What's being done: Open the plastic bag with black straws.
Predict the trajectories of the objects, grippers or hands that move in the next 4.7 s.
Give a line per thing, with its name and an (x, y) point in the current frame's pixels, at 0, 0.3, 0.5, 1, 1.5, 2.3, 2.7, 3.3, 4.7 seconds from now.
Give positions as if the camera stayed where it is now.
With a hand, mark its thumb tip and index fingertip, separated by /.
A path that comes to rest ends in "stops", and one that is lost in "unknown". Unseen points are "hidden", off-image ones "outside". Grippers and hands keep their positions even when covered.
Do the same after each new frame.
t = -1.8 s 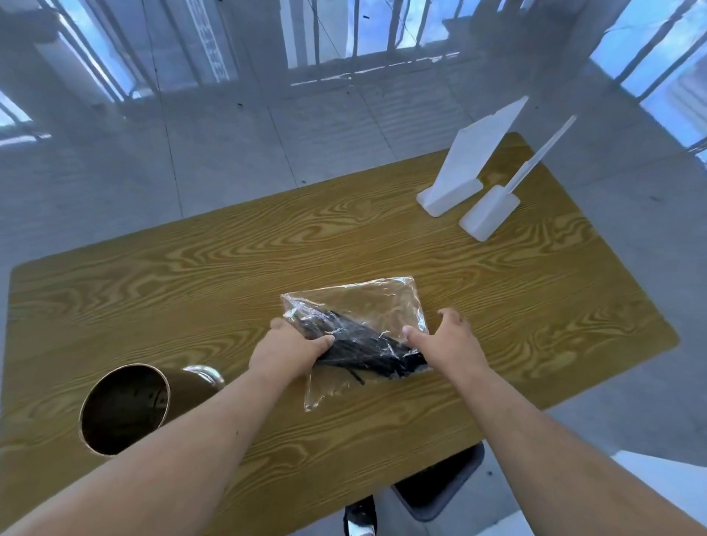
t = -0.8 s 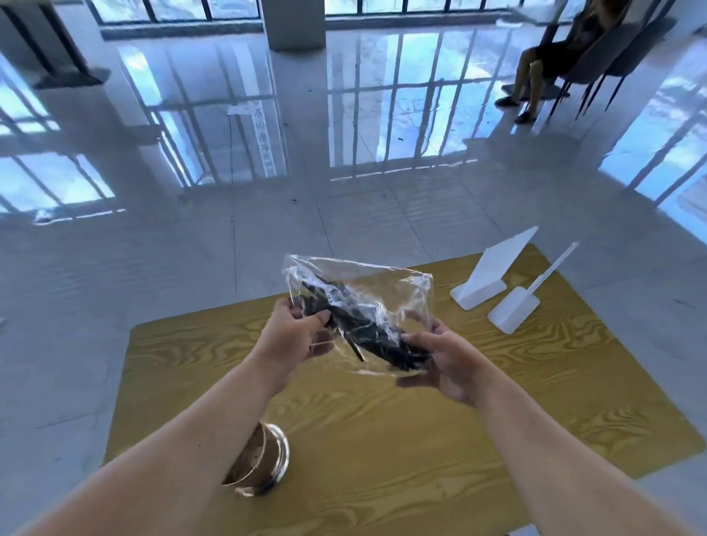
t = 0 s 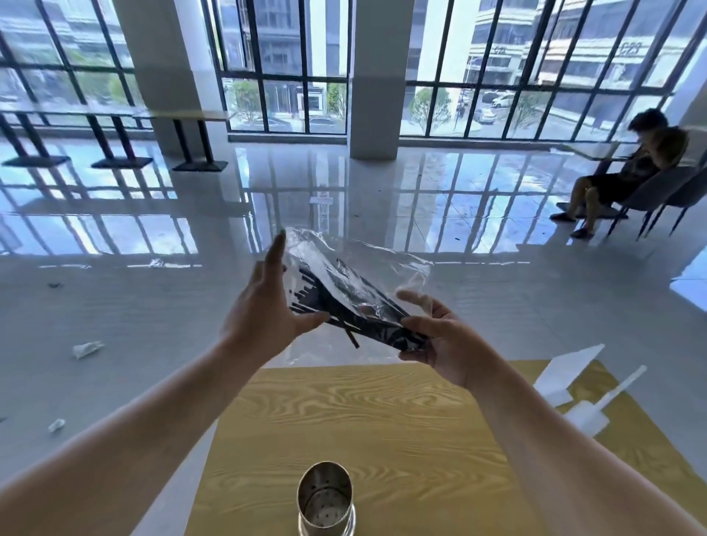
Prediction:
clear plastic bag: (353, 296) (347, 316) (353, 313) (347, 280) (341, 247) (390, 193) (448, 179) (414, 274) (400, 273)
bunch of black straws: (356, 313) (349, 335) (350, 339) (354, 348) (384, 356) (369, 311) (361, 282) (319, 281) (360, 293)
left hand: (331, 321)/(280, 230) (293, 296)/(300, 264) (312, 265)/(308, 269) (315, 203)/(308, 218) (271, 201)/(281, 222) (339, 286)/(333, 279) (312, 266)/(314, 261) (297, 225)/(310, 226) (358, 205)/(367, 212)
right hand: (400, 329)/(392, 297) (392, 337)/(381, 309) (394, 336)/(388, 313) (392, 325)/(390, 321) (409, 272)/(405, 292) (440, 244)/(431, 247) (444, 256)/(436, 256) (421, 310)/(409, 304) (406, 312)/(398, 303)

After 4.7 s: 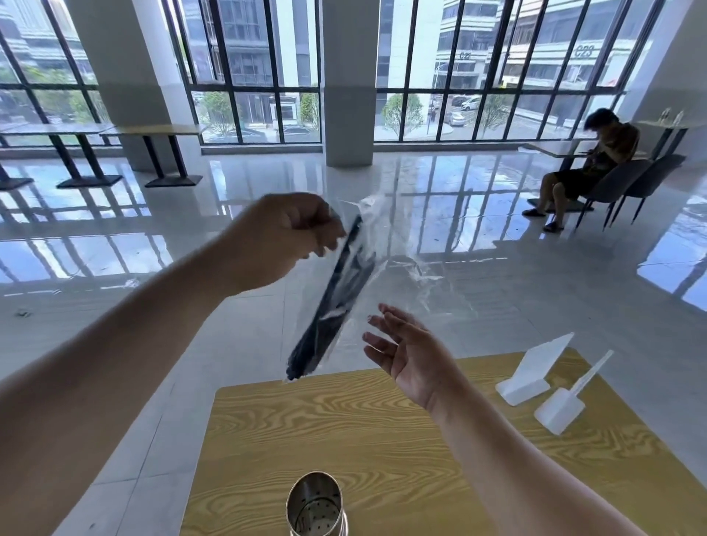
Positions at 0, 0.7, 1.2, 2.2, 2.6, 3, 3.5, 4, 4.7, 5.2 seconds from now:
clear plastic bag: (370, 282) (360, 283) (340, 258) (341, 273) (358, 280) (358, 286) (344, 358) (368, 348) (354, 284) (364, 239)
bunch of black straws: (331, 304) (341, 318) (312, 311) (296, 330) (353, 342) (381, 346) (379, 404) (398, 410) (329, 341) (341, 333)
left hand: (325, 220)/(333, 226) (321, 256)/(326, 255) (263, 186)/(289, 183) (232, 209)/(250, 216) (248, 274)/(243, 284) (286, 171)/(277, 162) (358, 263)/(359, 270) (373, 230)/(310, 241) (310, 270)/(294, 281) (305, 199)/(305, 212)
right hand: (382, 318)/(374, 310) (378, 312)/(374, 305) (419, 309)/(413, 306) (435, 279)/(432, 282) (453, 224)/(459, 233) (383, 232)/(382, 235) (364, 268)/(383, 268) (370, 260)/(381, 274) (408, 260)/(425, 282) (420, 295)/(406, 313)

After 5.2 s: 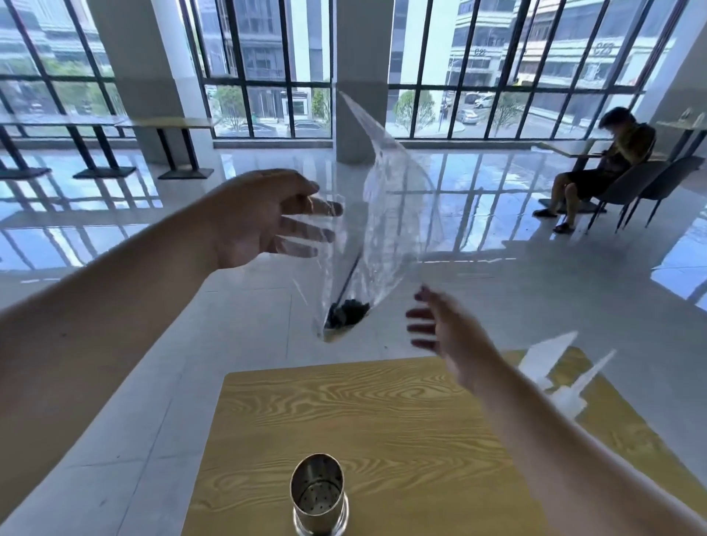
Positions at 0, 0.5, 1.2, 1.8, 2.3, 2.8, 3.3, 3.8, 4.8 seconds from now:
clear plastic bag: (370, 227) (305, 270) (332, 303) (322, 274) (297, 301) (260, 313) (269, 300) (282, 270) (365, 346)
bunch of black straws: (346, 315) (360, 350) (382, 356) (377, 331) (359, 355) (318, 368) (344, 343) (359, 318) (402, 395)
left hand: (316, 187)/(315, 199) (282, 239)/(280, 235) (270, 278)/(260, 289) (233, 227)/(295, 266) (302, 267)/(329, 273) (334, 252)/(365, 250) (351, 249)/(348, 263) (298, 291)/(319, 267) (265, 355)/(264, 360)
right hand: (423, 285)/(409, 302) (427, 272)/(412, 280) (439, 257)/(429, 268) (446, 253)/(437, 259) (418, 258)/(411, 266) (381, 258)/(371, 268) (417, 236)/(407, 249) (436, 231)/(429, 241) (474, 311)/(461, 320)

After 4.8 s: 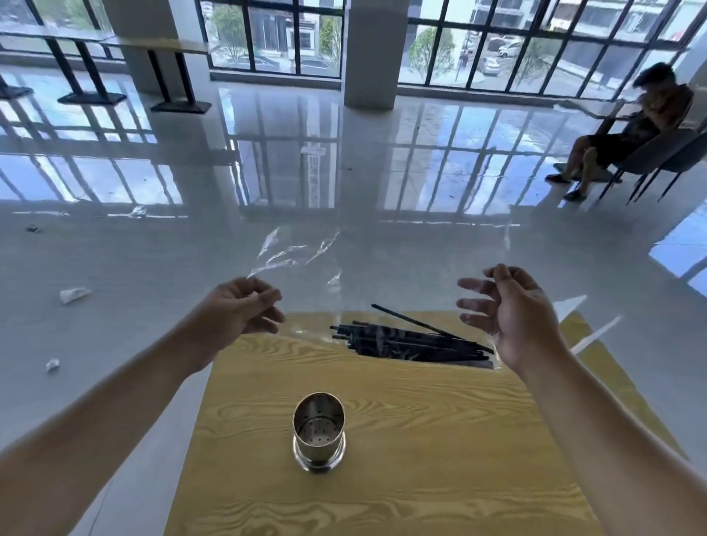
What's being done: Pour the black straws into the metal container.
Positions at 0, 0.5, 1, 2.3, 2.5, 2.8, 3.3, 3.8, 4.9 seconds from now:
clear plastic bag: (381, 293) (385, 372) (385, 373) (382, 357) (380, 356) (377, 348) (375, 337) (379, 332) (476, 340)
bunch of black straws: (414, 345) (417, 427) (407, 432) (362, 421) (345, 421) (333, 420) (324, 419) (319, 414) (319, 414)
left hand: (276, 295)/(274, 301) (279, 382)/(279, 389) (279, 395)/(278, 399) (274, 400)/(274, 401) (272, 401)/(272, 401) (274, 399)/(274, 400) (275, 397)/(276, 397) (274, 393)/(276, 394) (335, 309)/(365, 323)
right hand: (500, 264)/(485, 273) (480, 339)/(468, 350) (465, 337)/(455, 347) (423, 298)/(416, 310) (419, 293)/(411, 303) (414, 284)/(408, 293) (410, 268)/(404, 283) (417, 262)/(409, 273) (601, 313)/(591, 317)

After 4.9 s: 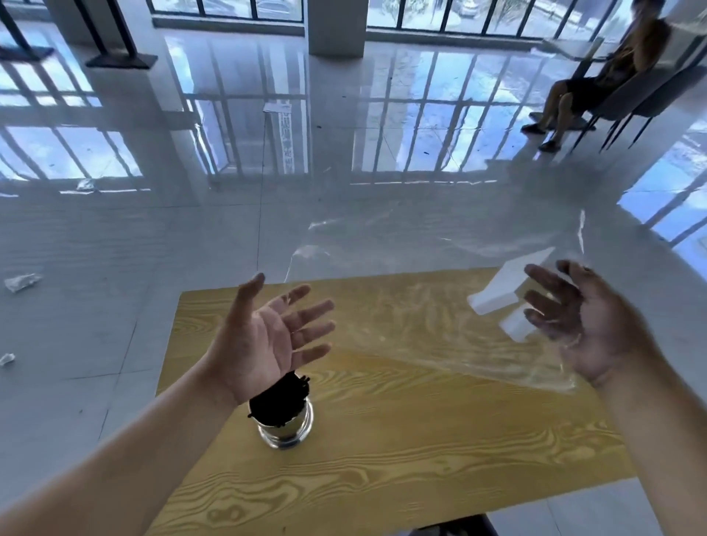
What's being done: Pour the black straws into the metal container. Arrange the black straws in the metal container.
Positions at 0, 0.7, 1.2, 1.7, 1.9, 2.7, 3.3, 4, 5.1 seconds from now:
clear plastic bag: (442, 298) (449, 341) (447, 385) (455, 384) stops
bunch of black straws: (278, 398) (278, 398) (278, 398) (278, 398) (278, 398) (281, 389) (272, 383) (281, 386) (282, 390)
left hand: (270, 276)/(317, 289) (424, 343)/(429, 334) (420, 367)/(400, 351) (419, 365)/(397, 322) (369, 362)/(350, 318) (281, 432)/(269, 360) (269, 390)/(270, 365) (277, 372)/(278, 368) (288, 368)/(285, 365)
right hand: (571, 262)/(561, 267) (536, 362)/(519, 363) (508, 435)/(516, 438) (429, 389)/(439, 353) (366, 401)/(377, 349) (267, 412)/(299, 350) (247, 371)/(273, 340) (295, 377)/(293, 378) (298, 368)/(297, 373)

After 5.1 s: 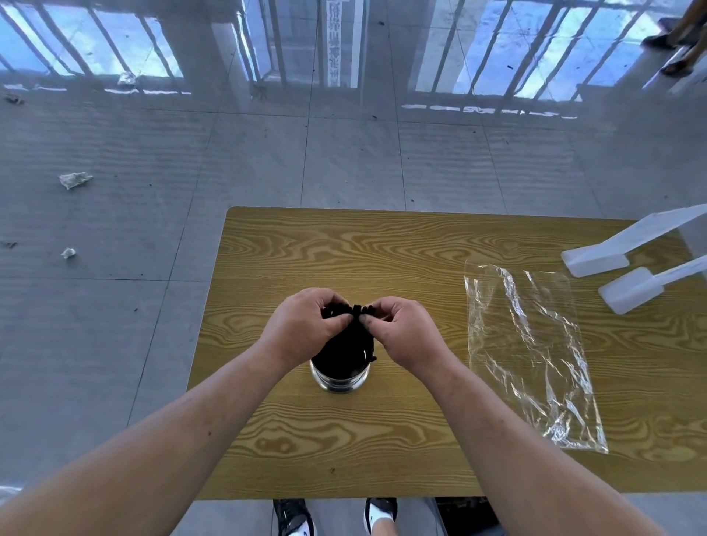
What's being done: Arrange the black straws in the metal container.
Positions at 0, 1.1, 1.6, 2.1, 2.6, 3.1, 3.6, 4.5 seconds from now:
single black straw: hidden hidden hidden hidden (405, 260) (364, 321) (370, 311) (393, 280)
left hand: (352, 317)/(349, 312) (348, 313)/(347, 307) (340, 315)/(339, 314) (338, 317)/(336, 313) stops
right hand: (363, 317)/(362, 323) (355, 317)/(352, 315) (350, 320)/(345, 310) (345, 313)/(347, 315) (435, 206)/(445, 180) (369, 307)/(362, 292) (385, 282)/(363, 246) (402, 255)/(407, 249)

